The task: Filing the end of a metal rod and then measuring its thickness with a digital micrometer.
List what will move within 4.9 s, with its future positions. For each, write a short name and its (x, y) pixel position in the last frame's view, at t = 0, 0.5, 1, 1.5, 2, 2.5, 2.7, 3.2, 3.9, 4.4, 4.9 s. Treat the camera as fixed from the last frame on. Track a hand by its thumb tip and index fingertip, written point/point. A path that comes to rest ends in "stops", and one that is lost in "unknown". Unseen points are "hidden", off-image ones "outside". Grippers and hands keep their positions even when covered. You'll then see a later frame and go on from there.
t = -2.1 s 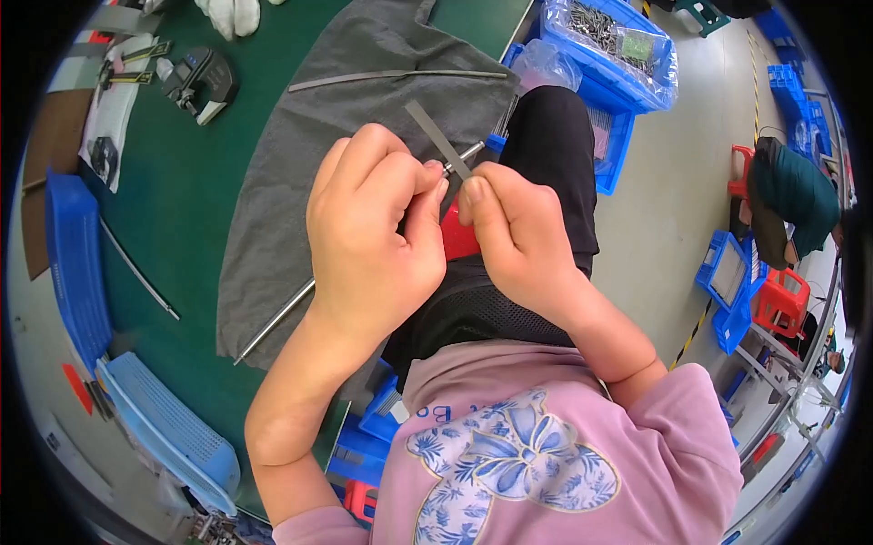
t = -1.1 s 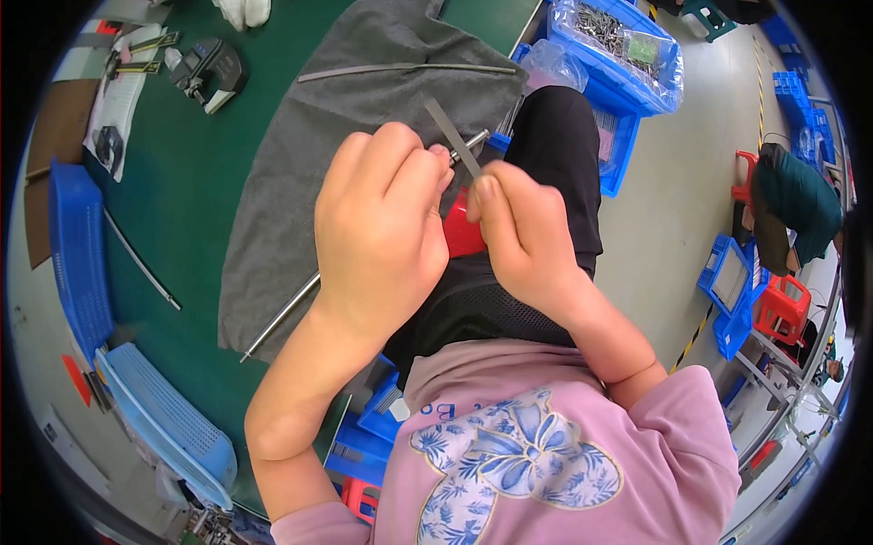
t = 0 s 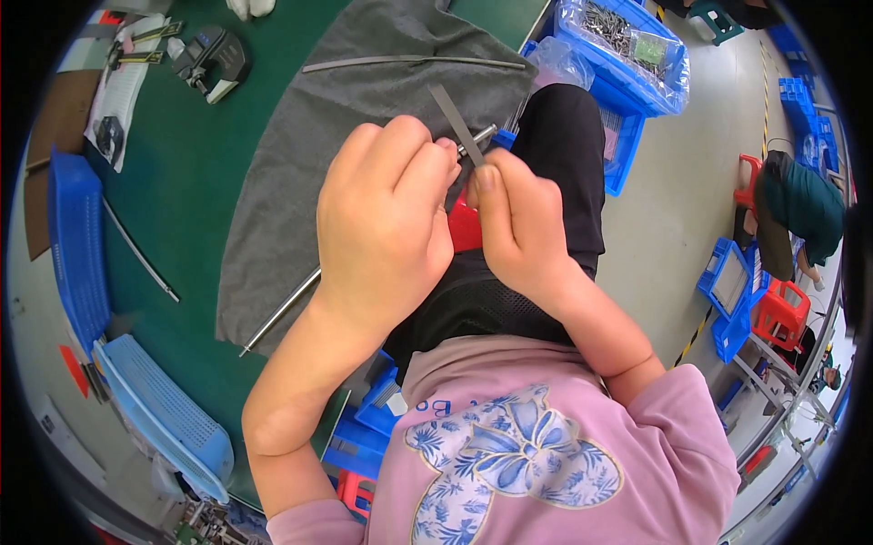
long shiny steel rod with collar: (315, 277) (314, 274) (317, 275) (313, 284) (312, 285) (311, 286) (311, 286) (311, 287) (312, 286) (309, 292) (302, 302)
flat metal hand file: (472, 149) (489, 166) (481, 163) (465, 140) (466, 144) (484, 169) (469, 146) (469, 149) (456, 140) (468, 158) (461, 153)
right hand: (476, 175)/(476, 193) (493, 189)/(489, 214) (482, 185)/(486, 207) (478, 165)/(491, 194) (475, 173)/(488, 197) (493, 194)/(508, 217) (486, 174)/(505, 201) (494, 183)/(505, 198) (483, 161)/(492, 192) (475, 186)/(489, 202) (464, 184)/(483, 192)

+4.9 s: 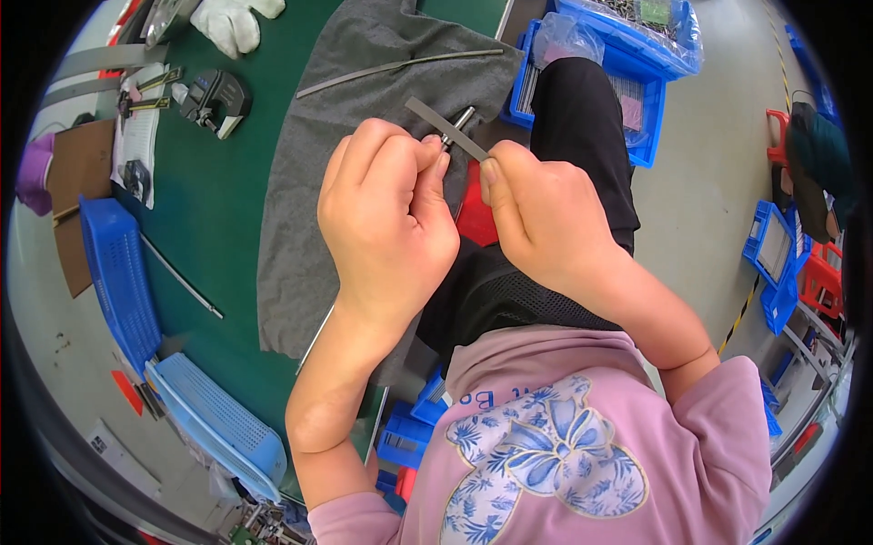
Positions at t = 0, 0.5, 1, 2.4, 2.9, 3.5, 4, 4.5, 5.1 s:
long shiny steel rod with collar: (332, 310) (326, 320) (340, 295) (342, 291) (341, 296) (360, 273) (350, 285) (361, 293) (204, 273)
flat metal hand file: (469, 147) (467, 147) (534, 95) (538, 126) (524, 142) (527, 120) (519, 138) (548, 130) (506, 193)
grey cloth: (334, 132) (334, 132) (334, 132) (334, 132) (342, 141) (346, 135) (353, 125) stops
right hand: (476, 178)/(498, 183) (475, 174)/(493, 179) (491, 120)/(506, 134) (477, 161)/(487, 164) (455, 168)/(477, 171) (459, 149)/(492, 155) (447, 181)/(451, 171) (482, 140)/(484, 146) (468, 225)/(452, 224)

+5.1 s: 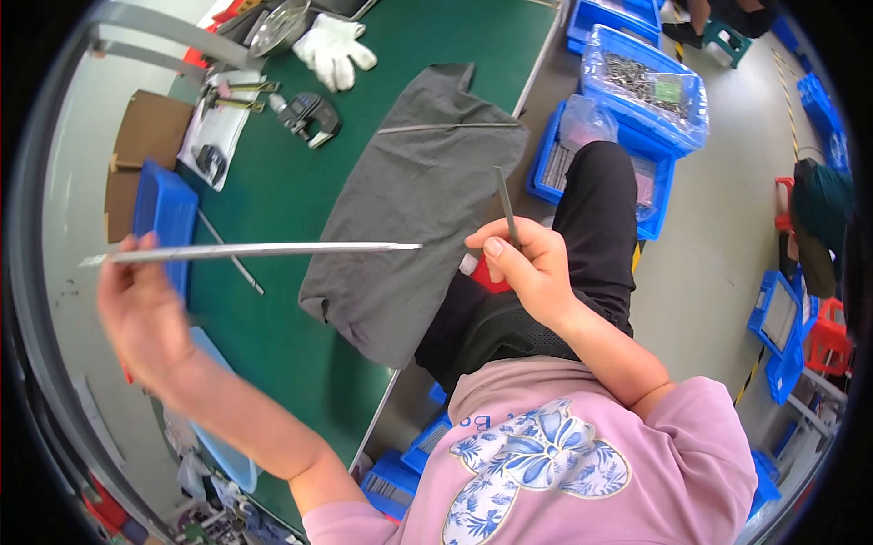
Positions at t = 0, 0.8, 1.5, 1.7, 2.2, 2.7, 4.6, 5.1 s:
long shiny steel rod with collar: (259, 249) (388, 226) (351, 245) (352, 243) (355, 243) (356, 244) (363, 245) (365, 245)
flat metal hand file: (511, 225) (516, 165) (506, 221) (509, 226) (510, 234) (497, 204) (494, 205) (489, 200)
left hand: (109, 270)/(118, 249) (274, 292)/(283, 277) (454, 210)/(451, 198) (455, 209)/(452, 197) (460, 209)/(455, 199) (458, 205)/(453, 198) (467, 205)/(457, 202) (468, 205)/(456, 204)
right hand: (481, 245)/(469, 246) (493, 183)/(492, 216) (515, 226)/(493, 266) (519, 234)/(502, 275) (515, 250)/(512, 285) (498, 217)/(501, 246) (493, 220)/(502, 259) (489, 215)/(495, 254)

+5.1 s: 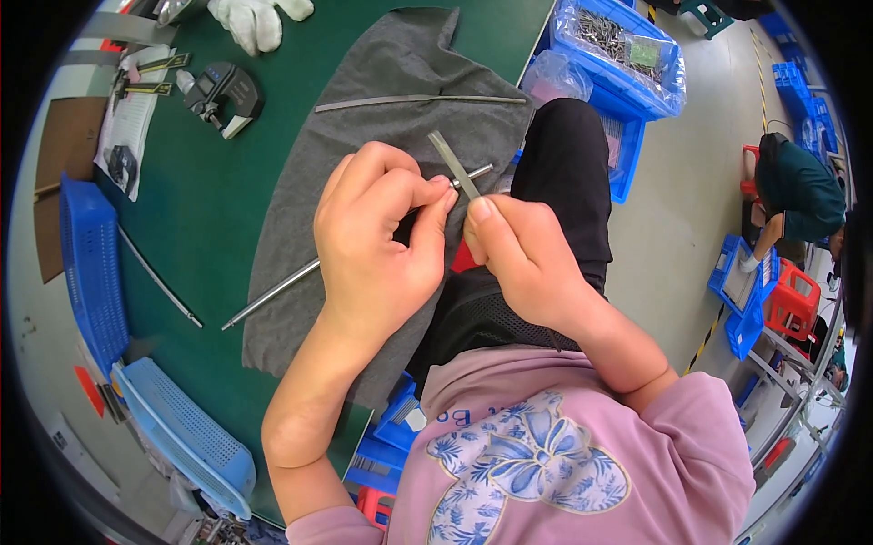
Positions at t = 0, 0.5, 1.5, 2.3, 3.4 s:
flat metal hand file: (469, 188) (473, 186) (543, 199) (496, 208) (487, 174)
left hand: (443, 197)/(431, 201) (445, 195)/(432, 199) (438, 190)/(428, 195) (448, 192)/(440, 190) (454, 181)/(442, 183)
right hand: (472, 211)/(476, 253) (479, 214)/(479, 249) (554, 226)/(538, 254) (498, 232)/(497, 262) (492, 200)/(498, 243)

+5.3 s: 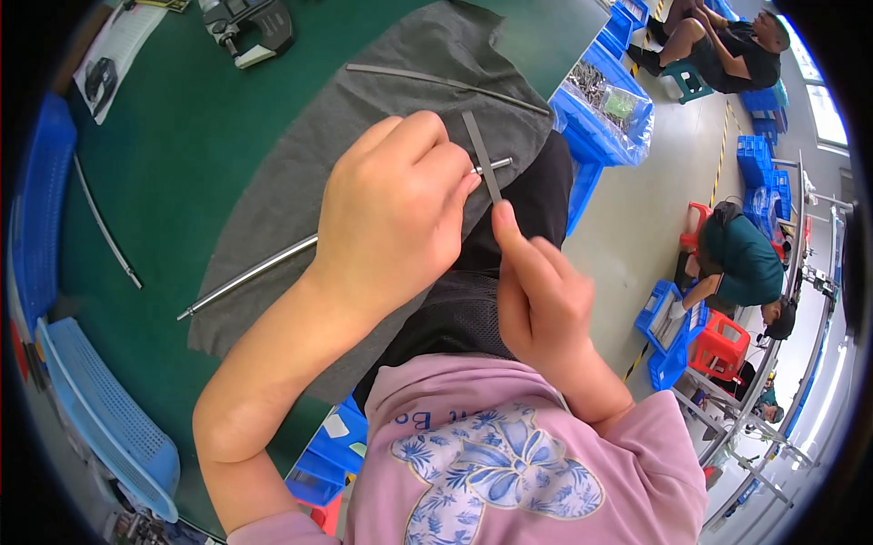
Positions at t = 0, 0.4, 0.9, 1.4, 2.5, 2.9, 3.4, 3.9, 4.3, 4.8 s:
flat metal hand file: (491, 183) (477, 152) (492, 185) (492, 194) (479, 174) (483, 187) (476, 174) (491, 205) (476, 173) (485, 207)
left hand: (459, 177)/(455, 175) (458, 179)/(447, 182) (458, 179)/(449, 183) (457, 181)/(448, 185) (450, 179)/(442, 183) (442, 173)/(439, 173) (439, 170)/(436, 172) (439, 172)/(435, 174) (448, 176)/(436, 181) (448, 179)/(437, 184)
right hand: (516, 255)/(494, 202) (505, 246)/(485, 182) (515, 264)/(496, 204) (510, 275)/(496, 213) (518, 265)/(494, 206) (516, 274)/(495, 214) (514, 261)/(489, 197) (503, 283)/(492, 222) (504, 258)/(484, 198) (506, 271)/(487, 214)

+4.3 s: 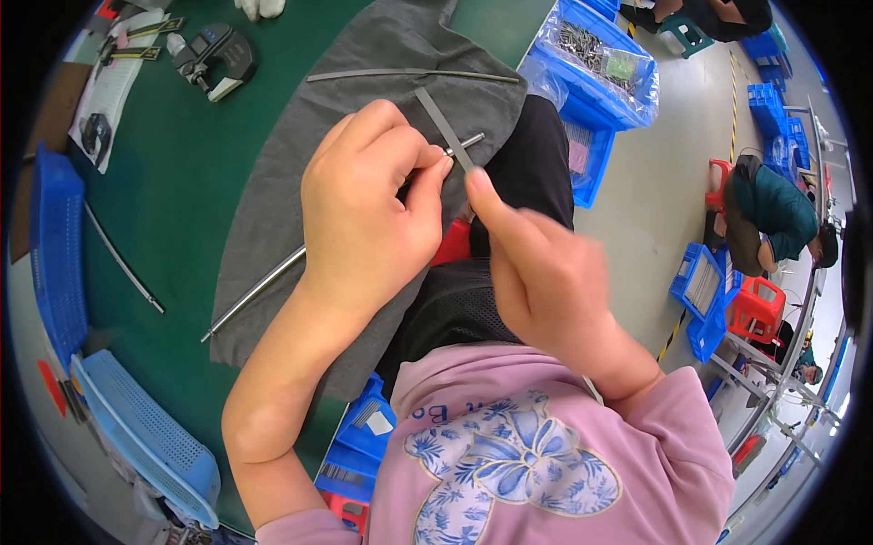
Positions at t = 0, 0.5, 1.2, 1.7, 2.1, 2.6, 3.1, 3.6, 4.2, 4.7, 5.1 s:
flat metal hand file: (462, 157) (479, 189) (475, 178) (468, 167) (486, 199) (504, 223) (493, 205) (480, 196) (465, 169) (446, 133) (462, 164)
right hand: (507, 239)/(472, 181) (512, 252)/(480, 197) (509, 257)/(476, 187) (525, 261)/(486, 198) (529, 264)/(488, 203) (544, 293)/(519, 238) (540, 271)/(508, 223) (517, 269)/(487, 208) (511, 235)/(475, 183) (502, 216)/(464, 162) (505, 247)/(473, 187)

